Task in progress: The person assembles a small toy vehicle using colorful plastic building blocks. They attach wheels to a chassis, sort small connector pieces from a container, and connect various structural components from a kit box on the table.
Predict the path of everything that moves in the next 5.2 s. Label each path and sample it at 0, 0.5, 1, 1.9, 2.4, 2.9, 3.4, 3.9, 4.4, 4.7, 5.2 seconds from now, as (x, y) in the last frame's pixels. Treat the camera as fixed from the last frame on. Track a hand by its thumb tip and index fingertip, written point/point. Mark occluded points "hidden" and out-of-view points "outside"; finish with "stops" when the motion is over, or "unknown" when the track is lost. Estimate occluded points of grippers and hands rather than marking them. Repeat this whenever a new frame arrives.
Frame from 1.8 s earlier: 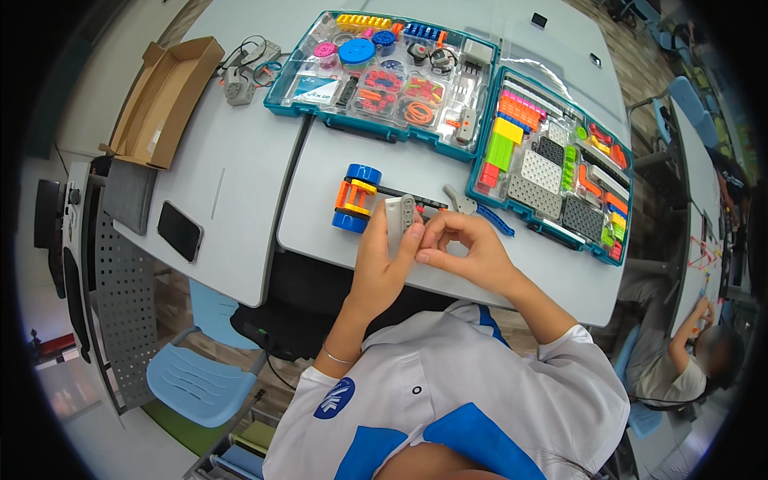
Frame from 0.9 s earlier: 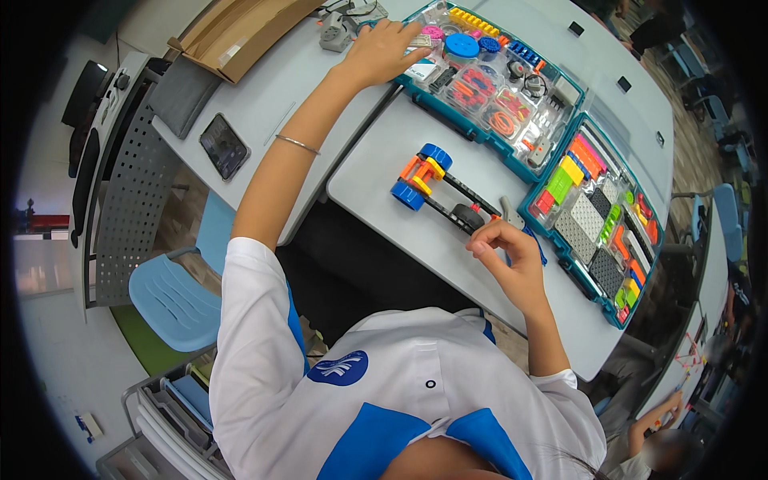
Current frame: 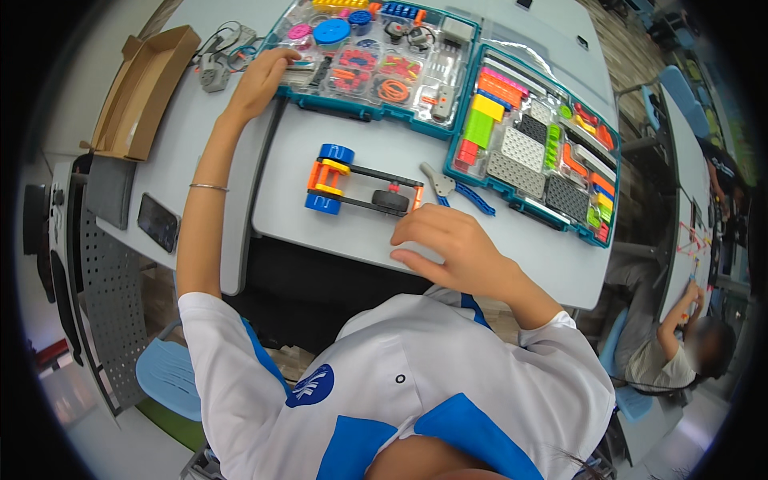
toy vehicle with blue wheels: (358, 187) (358, 187) (358, 191) (351, 209) stops
teal building kit case: (466, 108) (466, 108) (466, 108) (467, 92) (471, 88) stops
thin metal rod: (194, 183) (194, 183) (194, 183) (194, 183) (194, 183) (193, 185) (191, 187) (261, 86) (291, 77) (284, 77) hidden
left hand: (281, 60)/(294, 56) (316, 154)/(320, 103) (332, 219)/(337, 146) (326, 111)/(319, 75) (327, 113)/(316, 76) (188, 167)/(174, 154) (192, 205)/(186, 208) (240, 87)/(231, 89) (267, 72)/(272, 69) (256, 69)/(266, 62) (286, 218)/(269, 170)
right hand: (397, 258)/(401, 245) (454, 227)/(468, 190) (463, 210)/(468, 172) (524, 163)/(535, 131) (530, 155)/(539, 127) (475, 158)/(477, 121) (464, 139)/(461, 108) (461, 140)/(458, 110) (461, 139)/(458, 111) (461, 138)/(457, 110) (433, 221)/(431, 177)

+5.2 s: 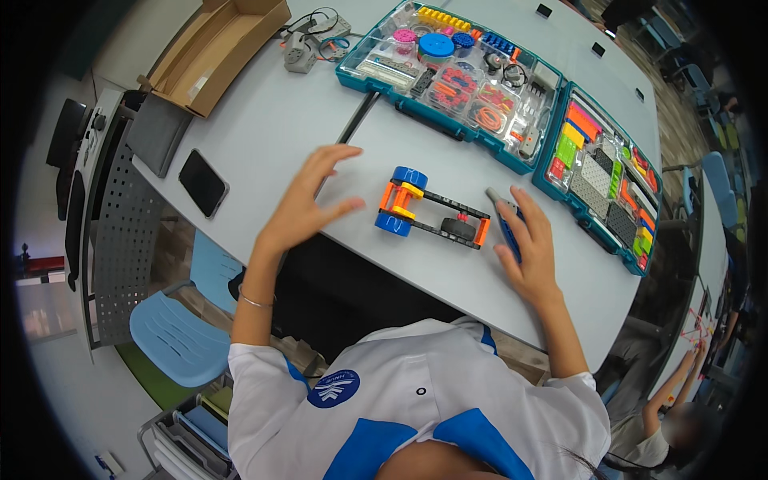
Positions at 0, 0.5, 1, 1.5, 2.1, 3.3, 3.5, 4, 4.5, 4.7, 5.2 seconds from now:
toy vehicle with blue wheels: (427, 211) (432, 209) (425, 201) (424, 200) (428, 187) (417, 185) (411, 177) (407, 178) (399, 203) (398, 207) (395, 200)
left hand: (359, 200)/(355, 149) (419, 237)/(402, 166) (412, 217)/(395, 165) (414, 213)/(389, 164) (408, 216)/(387, 161) (402, 197)/(377, 161) (379, 198)/(374, 157) (383, 213)/(367, 161) (401, 245)/(392, 170) (406, 252)/(397, 175) (410, 245)/(386, 185)
right hand: (496, 243)/(505, 200) (493, 242)/(501, 205) (476, 244)/(490, 200) (473, 231)/(488, 190) (479, 206)/(490, 169) (431, 229)/(437, 187) (411, 218)/(418, 171) (429, 215)/(446, 163) (417, 233)/(411, 211) (425, 231)/(418, 215) (423, 223)/(415, 205)

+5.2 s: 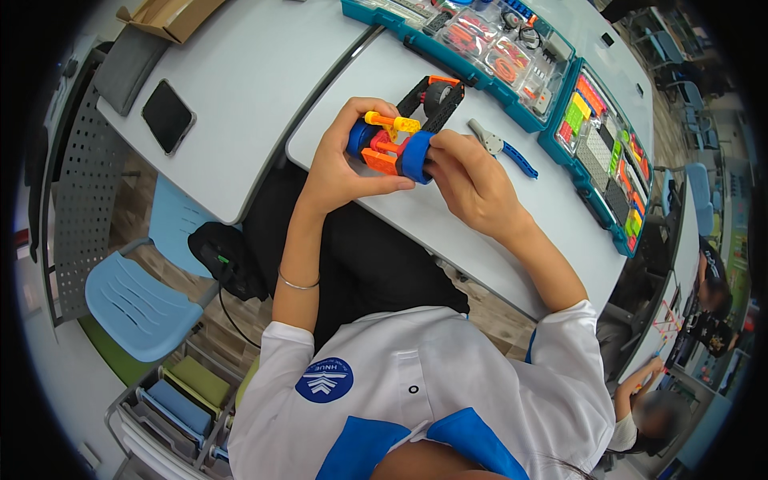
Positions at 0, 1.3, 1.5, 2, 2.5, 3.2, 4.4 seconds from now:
toy vehicle with blue wheels: (404, 132) (337, 106) (345, 108) (357, 115) (359, 117) (433, 136) (423, 135)
small black bushing: hidden (459, 108) (444, 106) stops
left hand: (412, 188)/(393, 116) (334, 148)/(307, 102) (339, 149)/(309, 104) (349, 156)/(310, 105) (353, 155)/(321, 107) (440, 189)/(430, 119) (389, 164)/(380, 145)
right hand: (432, 164)/(429, 139) (459, 116)/(460, 107) (443, 114)/(445, 107) (476, 78)/(485, 54) (477, 73)/(489, 64) (437, 188)/(444, 133) (431, 182)/(440, 131)

